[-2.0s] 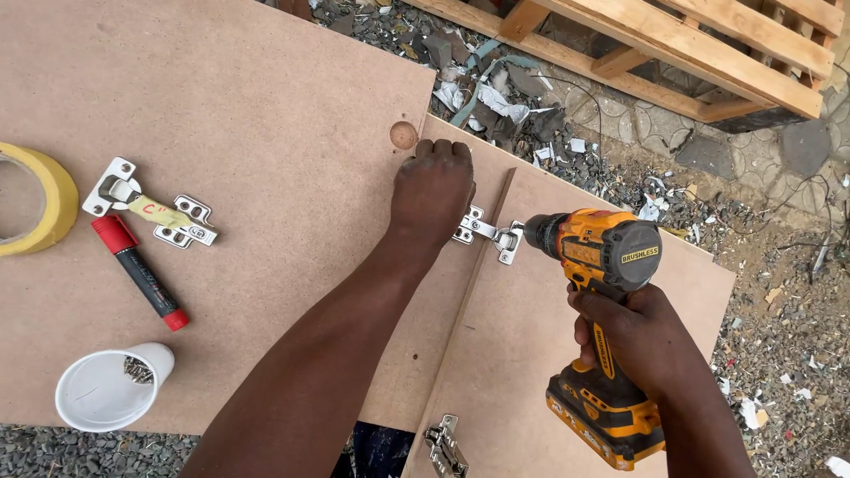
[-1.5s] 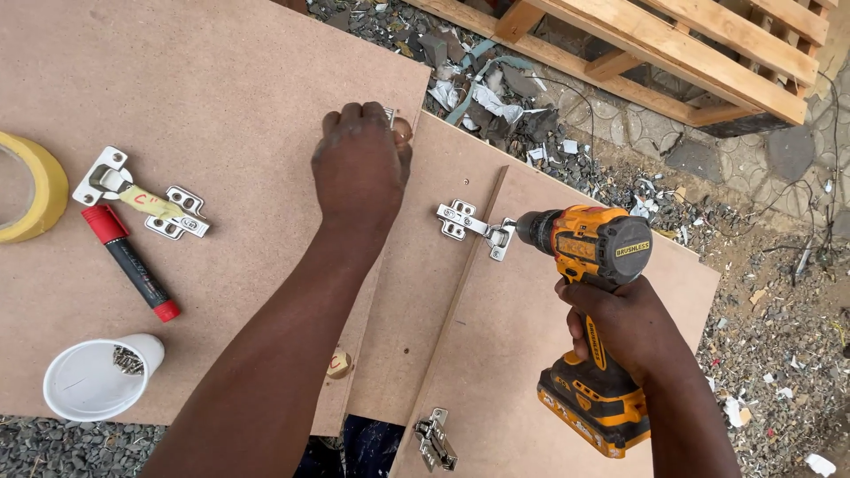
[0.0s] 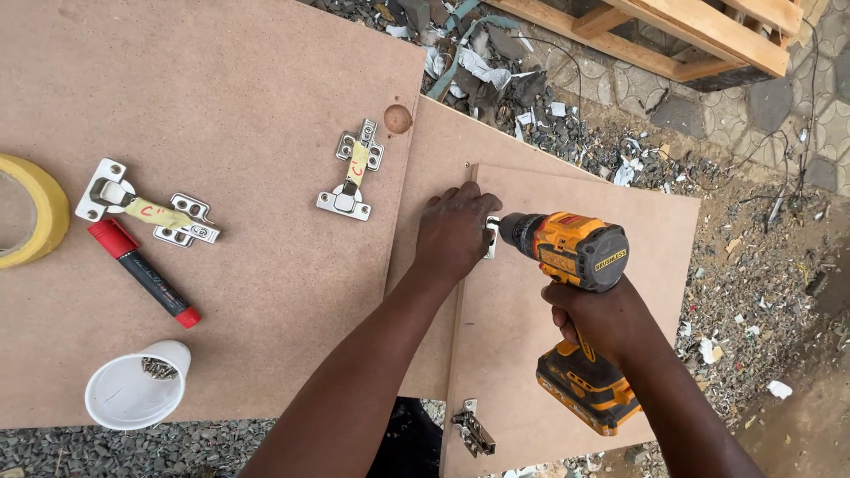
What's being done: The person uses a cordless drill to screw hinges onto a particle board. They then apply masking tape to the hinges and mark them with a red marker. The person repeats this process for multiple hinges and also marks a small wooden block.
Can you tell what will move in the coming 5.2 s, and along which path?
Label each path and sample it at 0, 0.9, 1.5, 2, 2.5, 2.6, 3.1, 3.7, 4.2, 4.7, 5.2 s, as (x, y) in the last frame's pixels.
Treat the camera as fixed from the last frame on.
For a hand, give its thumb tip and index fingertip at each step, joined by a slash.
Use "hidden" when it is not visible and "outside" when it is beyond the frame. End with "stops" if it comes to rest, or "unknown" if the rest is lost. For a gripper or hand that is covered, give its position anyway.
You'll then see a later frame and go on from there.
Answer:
orange and black cordless drill: (578, 285) (588, 269) (582, 270) (582, 290) (596, 277) (607, 276) (577, 295) (614, 253) (612, 259) (610, 264) (612, 315)
silver cabinet hinge: (489, 236) (493, 235) (493, 233) (499, 235) (493, 247) (492, 246) (493, 245) (499, 242) (502, 239) (505, 240) (497, 241)
left hand: (487, 232)/(496, 211) (488, 231)/(500, 216) (492, 226)/(500, 218) (497, 234)/(506, 217) (490, 227)/(509, 223) (488, 227)/(509, 222) (484, 227)/(507, 219) (488, 222)/(510, 221) (489, 220)/(509, 217) (498, 228)/(513, 220) (507, 214)/(503, 219)
right hand: (546, 297)/(556, 323) (567, 277)/(582, 289) (536, 284)/(557, 314) (560, 261)/(540, 278) (579, 299)/(587, 280) (570, 291)/(573, 312) (573, 257)/(537, 278) (586, 275)/(605, 295) (603, 268)/(602, 249) (585, 275)/(602, 292) (586, 327)/(571, 313)

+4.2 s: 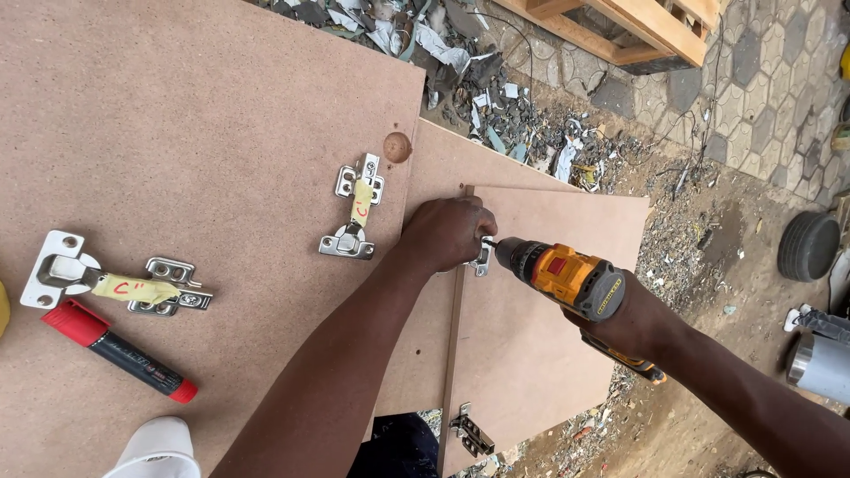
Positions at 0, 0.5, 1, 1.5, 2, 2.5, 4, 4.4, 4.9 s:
orange and black cordless drill: (582, 289) (583, 301) (579, 350) (557, 354) (551, 353) (545, 354) (525, 462) outside outside
silver cabinet hinge: (479, 256) (482, 258) (477, 263) (457, 277) stops
silver cabinet hinge: (470, 432) (470, 432) (470, 432) (470, 432) (470, 432) (470, 432) (470, 432) (470, 432) outside
left hand: (470, 240)/(490, 237) (478, 247)/(493, 239) (491, 237)/(485, 241) (452, 220)/(464, 217) (457, 259)/(476, 255) (457, 272)/(472, 268) (426, 319)/(429, 316) (395, 400)/(401, 418) (438, 447)/(399, 456)
right hand: (574, 299)/(573, 277) (560, 310)/(571, 327) (554, 360)/(541, 343) (532, 366)/(518, 349) (522, 355)/(508, 350) (520, 363)/(521, 362) (493, 468)/(485, 448) outside/(484, 473) outside

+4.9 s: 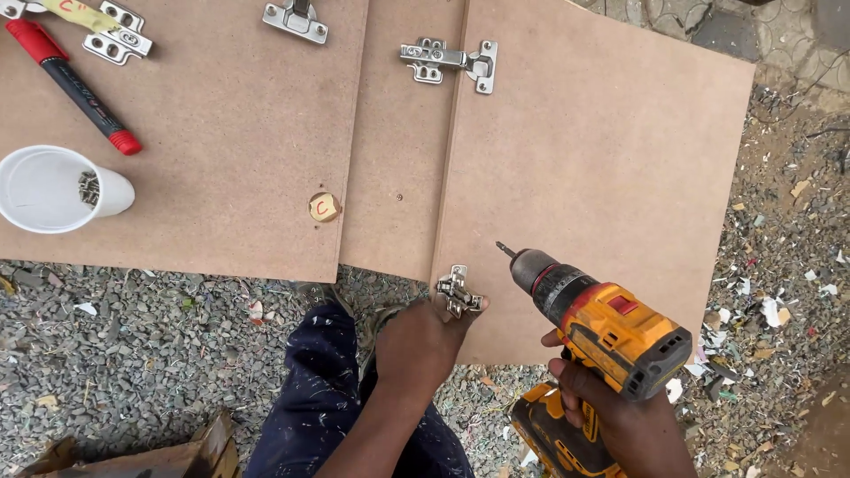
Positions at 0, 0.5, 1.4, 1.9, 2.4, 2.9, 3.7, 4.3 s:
orange and black cordless drill: (604, 351) (601, 358) (537, 344) (533, 326) (545, 291) (552, 282) (541, 338) (538, 353)
silver cabinet hinge: (458, 293) (455, 274) (409, 257) (425, 262) (443, 257) (445, 253) (437, 263) (400, 252)
small particle board panel: (588, 193) (583, 192) (553, 181) stops
left hand: (483, 309)/(442, 334) (481, 283)/(431, 312) (381, 262)/(387, 319) (415, 249)/(422, 233) (438, 249)/(454, 231) (444, 243)/(456, 231) (441, 242)/(445, 243) (376, 176)/(386, 187)
right hand: (559, 372)/(551, 350) (552, 376)/(549, 354) (500, 358)/(493, 340) (500, 349)/(492, 341) (513, 311)/(519, 286) (530, 307)/(534, 283) (502, 357)/(500, 346) (498, 372)/(492, 365)

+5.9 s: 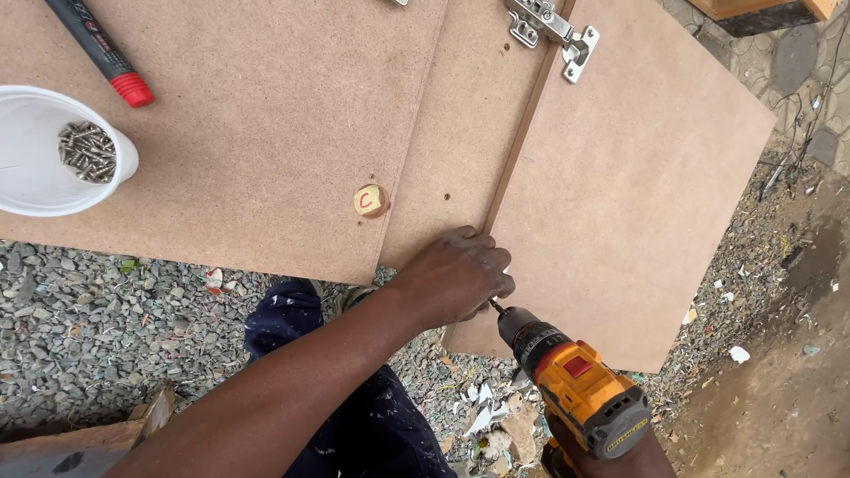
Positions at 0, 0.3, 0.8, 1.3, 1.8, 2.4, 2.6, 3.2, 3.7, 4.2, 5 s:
orange and black cordless drill: hidden (585, 391) (644, 385) (558, 217) (554, 223) stops
silver cabinet hinge: hidden hidden (497, 274) (468, 288) stops
white plastic cup of screws: (56, 151) (56, 151) (56, 151) (56, 151) (56, 151) (78, 137) outside outside stops
roll of yellow masking tape: outside outside outside outside outside outside outside (77, 26) (427, 230) (576, 280) (510, 265)
handful of small screws: hidden hidden hidden (319, 249) (91, 203) hidden hidden hidden hidden hidden hidden
left hand: (481, 302)/(493, 291) (481, 299)/(492, 294) (502, 254)/(492, 254) (291, 215)/(311, 224) (39, 165)/(89, 150) outside outside (96, 123)/(113, 88) (376, 267)/(413, 274) (538, 365)/(559, 300) (540, 325)/(519, 286)

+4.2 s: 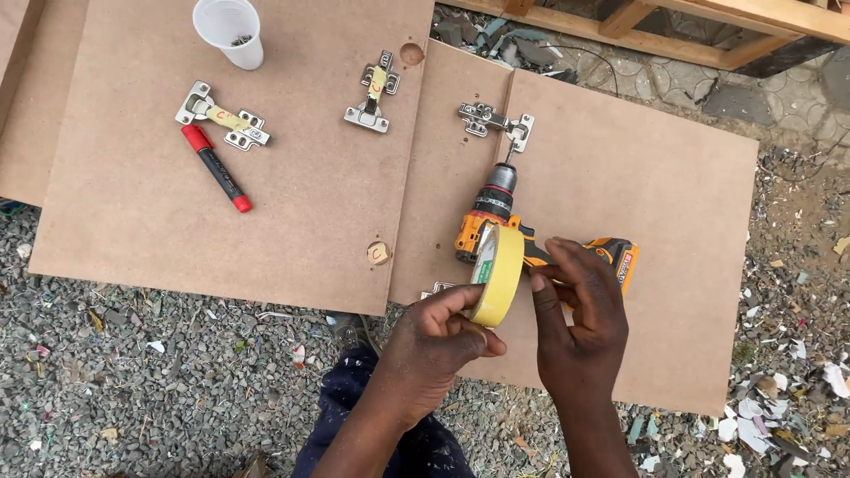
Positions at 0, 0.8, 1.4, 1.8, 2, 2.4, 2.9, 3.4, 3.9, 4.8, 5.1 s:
silver cabinet hinge: (497, 123) (497, 123) (497, 123) (497, 123) (497, 123) (497, 123) (500, 140) (550, 154) (543, 150) stops
roll of yellow masking tape: (497, 274) (451, 271) (432, 188) (440, 186) (438, 184) (427, 178) (419, 217) stops
strip of yellow masking tape: hidden (494, 276) (482, 211) (468, 191) (472, 178) (551, 163) (556, 150) (581, 164) (553, 154) stops
left hand: (479, 337)/(499, 295) (474, 306)/(468, 287) (447, 205)/(456, 209) (456, 199)/(464, 195) (460, 194)/(455, 200) (457, 188)/(450, 185) (482, 165)/(489, 145) (531, 170)/(535, 158) (544, 163)/(541, 160) (532, 178)/(538, 162) (535, 179)/(539, 160)
right hand: (529, 285)/(540, 253) (511, 283)/(511, 281) (469, 232)/(481, 223) (470, 221)/(475, 211) (471, 210)/(477, 203) (546, 177)/(547, 179) (551, 159)/(556, 157) (575, 170)/(579, 170) (552, 163)/(552, 159) (552, 167)/(551, 167) (551, 166)/(548, 166)

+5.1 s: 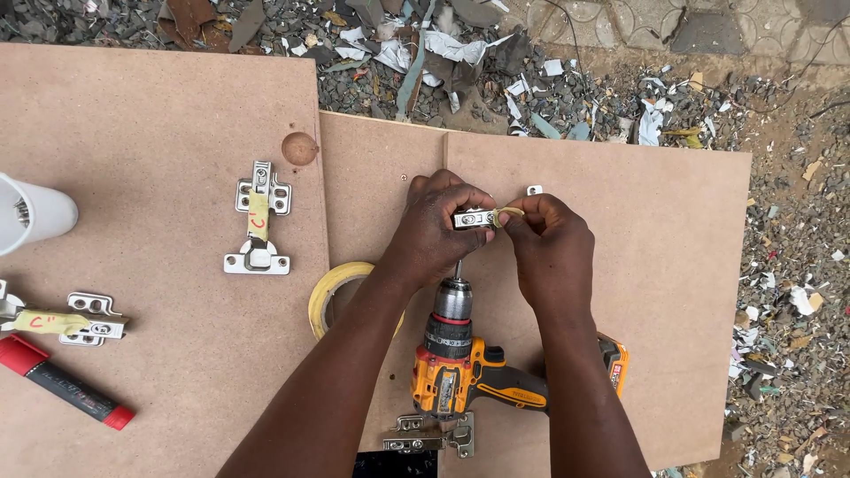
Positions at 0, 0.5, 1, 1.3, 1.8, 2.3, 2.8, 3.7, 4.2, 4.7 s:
silver cabinet hinge: (491, 216) (487, 211) (497, 215) (497, 213) (500, 218) (497, 215) (498, 214) (473, 223) stops
strip of yellow masking tape: (507, 214) (505, 210) (505, 213) (508, 209) (508, 216) (504, 214) (506, 214) (478, 222) stops
left hand: (491, 237)/(493, 208) (493, 221)/(494, 204) (488, 222)/(495, 210) (494, 223)/(496, 209) (496, 228)/(493, 216) (492, 226)/(497, 208) (496, 223)/(495, 207) (300, 327)/(291, 304) (231, 349)/(242, 324) (97, 439)/(79, 414)
right hand: (510, 218)/(507, 215) (507, 218)/(518, 216) (523, 206)/(527, 217) (510, 219)/(509, 199) (512, 226)/(510, 193) (519, 214)/(510, 192) (511, 222)/(505, 197) (374, 327)/(386, 337) (243, 389)/(229, 349) (143, 425)/(148, 410)

